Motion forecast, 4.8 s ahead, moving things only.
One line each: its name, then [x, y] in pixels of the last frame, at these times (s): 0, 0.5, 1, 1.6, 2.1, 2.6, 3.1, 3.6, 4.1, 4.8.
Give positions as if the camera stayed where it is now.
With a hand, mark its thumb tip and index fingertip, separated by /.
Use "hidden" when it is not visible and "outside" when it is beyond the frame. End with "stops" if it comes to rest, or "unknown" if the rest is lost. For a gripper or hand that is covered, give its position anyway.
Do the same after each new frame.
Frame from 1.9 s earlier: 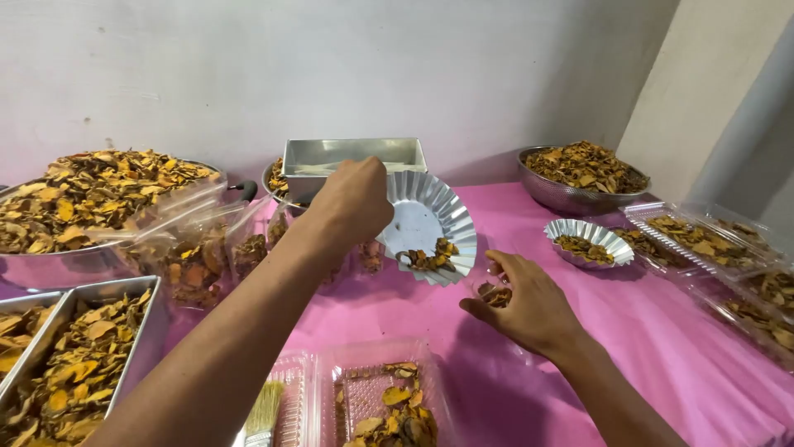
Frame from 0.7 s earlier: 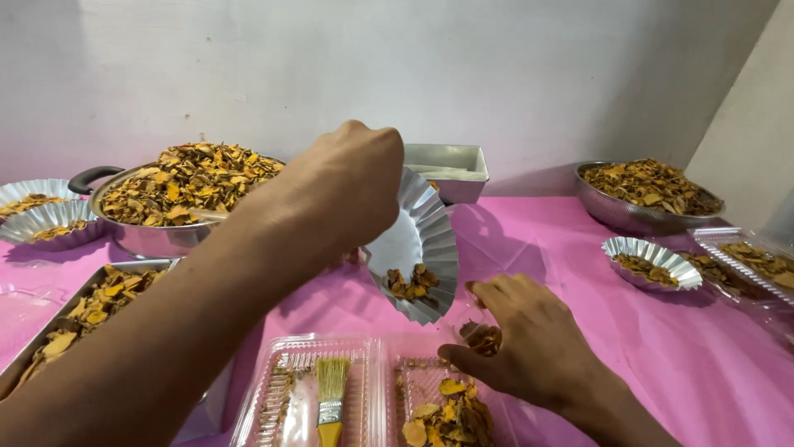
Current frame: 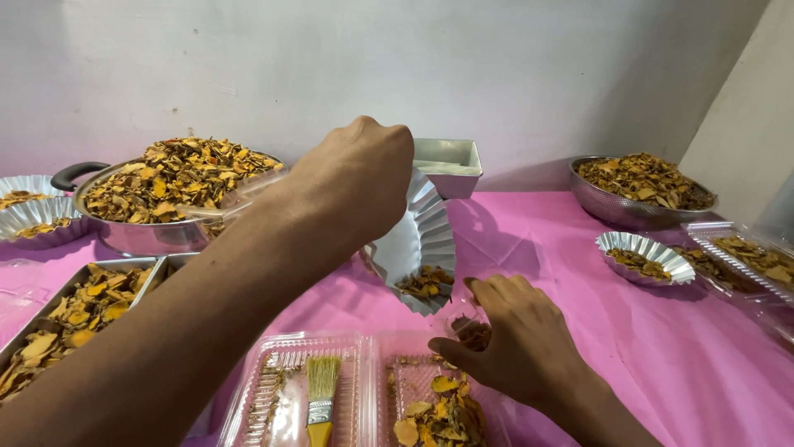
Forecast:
fluted metal tart tin: [411, 243] [416, 249] [413, 250] [413, 252] [408, 252] [414, 251] [417, 247] [439, 220] [504, 290] [499, 292]
small zip bag of dried turmeric: [471, 333] [472, 331] [470, 332] [470, 335] [470, 333] [470, 334] [469, 333] [503, 314] [621, 283] [546, 295]
left hand: [360, 187]/[366, 205] [364, 190]/[372, 211] [374, 186]/[374, 208] [367, 188]/[376, 205] [370, 183]/[378, 202] [373, 182]/[382, 200] [371, 190]/[381, 200] [380, 172]/[390, 185] [462, 277]/[450, 256] [525, 282]/[521, 309]
right hand: [437, 347]/[466, 298] [438, 347]/[464, 288] [438, 347]/[465, 296] [441, 350]/[484, 327] [439, 350]/[470, 310] [438, 351]/[481, 326] [437, 349]/[471, 312] [474, 317]/[494, 278] [659, 262]/[636, 215] [497, 319]/[529, 236]

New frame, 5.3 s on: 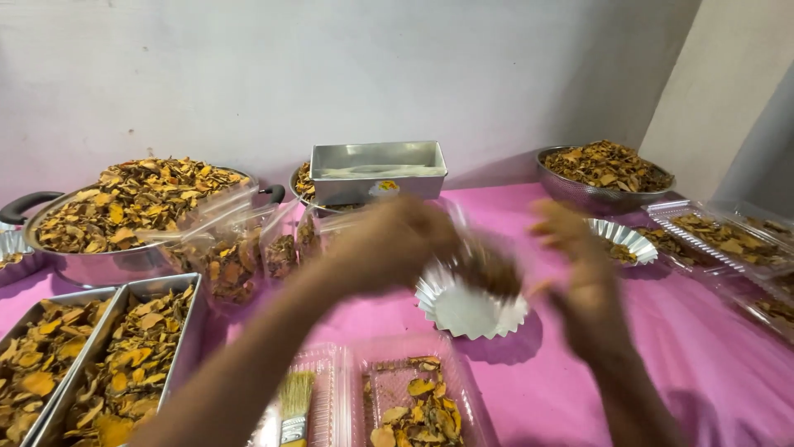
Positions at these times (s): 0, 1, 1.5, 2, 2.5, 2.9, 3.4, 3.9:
small zip bag of dried turmeric: [484, 264] [454, 339] [456, 356] [430, 369] [451, 384] [445, 402] [446, 406] [458, 400]
left hand: [448, 245]/[439, 271] [430, 308]/[405, 345] [439, 333]/[405, 364] [396, 320]/[364, 342] [426, 350]/[426, 359] [425, 352]/[409, 371] [424, 353]/[415, 374] [443, 338]/[399, 369]
right hand: [542, 281]/[536, 215] [506, 347]/[459, 309] [460, 403]/[427, 347] [493, 310]/[436, 281] [456, 337]/[440, 329] [451, 343]/[446, 355] [451, 344]/[448, 362] [475, 331]/[467, 352]

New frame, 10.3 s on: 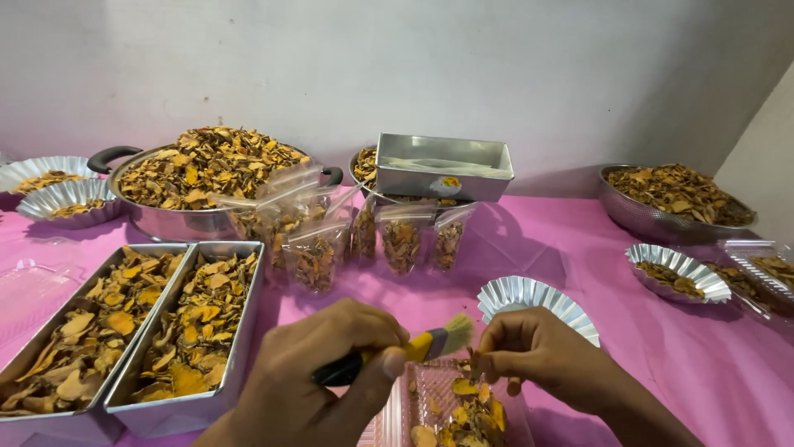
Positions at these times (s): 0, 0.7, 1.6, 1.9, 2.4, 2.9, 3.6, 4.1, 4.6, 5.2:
yellow-handled paintbrush: [416, 348] [421, 375] [404, 380] [403, 375] [401, 369] [397, 354] [391, 355] [389, 384] [389, 372] [394, 359]
dried turmeric slice: [475, 364] [471, 359] [454, 362] [466, 338] [474, 336] [537, 324] [508, 323] stops
dried turmeric slice: hidden hidden hidden hidden hidden hidden hidden [456, 354] [468, 366] [499, 345]
left hand: [397, 356]/[400, 342] [404, 395]/[402, 381] [394, 391]/[386, 387] [380, 378]/[385, 372] [355, 340]/[372, 347] [374, 354]/[380, 349] [381, 367]/[376, 364] [370, 382]/[373, 382] [354, 338]/[369, 350] [378, 356]/[380, 357]
right hand: [479, 367]/[483, 368] [471, 352]/[480, 358] [459, 355]/[452, 360] [472, 338]/[464, 342] [476, 341]/[467, 345] [537, 320]/[534, 328] [435, 433]/[436, 439] [465, 349]/[460, 360] [488, 367]/[477, 360] [519, 342]/[509, 334]

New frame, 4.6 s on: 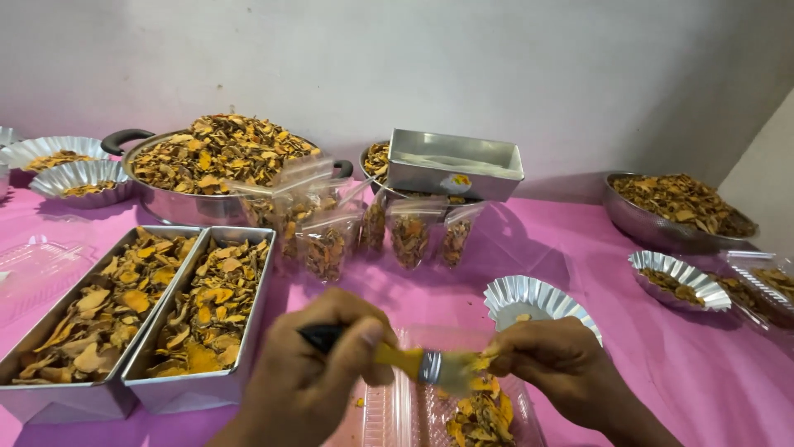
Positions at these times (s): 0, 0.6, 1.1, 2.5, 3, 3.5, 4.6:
yellow-handled paintbrush: [407, 361] [411, 349] [417, 355] [425, 354] [431, 333] [416, 325] [423, 346]
dried turmeric slice: [485, 359] [517, 338] [545, 320] stops
dried turmeric slice: hidden hidden hidden [478, 323] [476, 331] [478, 327] [539, 309]
left hand: [374, 326]/[386, 339] [397, 345]/[397, 347] [402, 357]/[402, 354] [394, 370]/[409, 373] [406, 367]/[418, 344] [373, 334]/[398, 333] [399, 366]/[412, 351]
right hand: [498, 363]/[487, 356] [526, 341]/[515, 333] [479, 390]/[483, 388] [479, 326]/[478, 330] [483, 325]/[476, 329] [486, 326]/[472, 327] [481, 432]/[464, 419]

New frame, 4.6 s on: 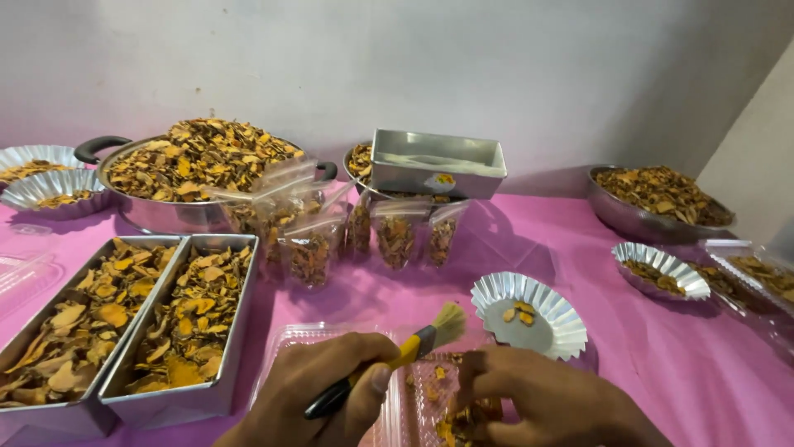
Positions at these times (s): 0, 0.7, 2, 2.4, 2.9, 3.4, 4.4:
yellow-handled paintbrush: [407, 351] [409, 377] [397, 357] [398, 362] [399, 367] [405, 369] [381, 341]
dried turmeric slice: hidden [460, 340] [537, 330] [537, 330] hidden hidden hidden
dried turmeric slice: hidden hidden hidden hidden [466, 365] [462, 335] [460, 358]
left hand: [382, 373]/[396, 356] [394, 384]/[403, 390] [375, 350]/[388, 358] [377, 362]/[388, 368] [370, 375]/[383, 377] [379, 377]/[395, 379] [332, 319]/[361, 345]
right hand: [470, 432]/[453, 420] [466, 332]/[467, 343] [533, 313]/[525, 274] [472, 409]/[473, 405] [474, 365]/[478, 366] [469, 333]/[473, 343] [475, 363]/[471, 356]

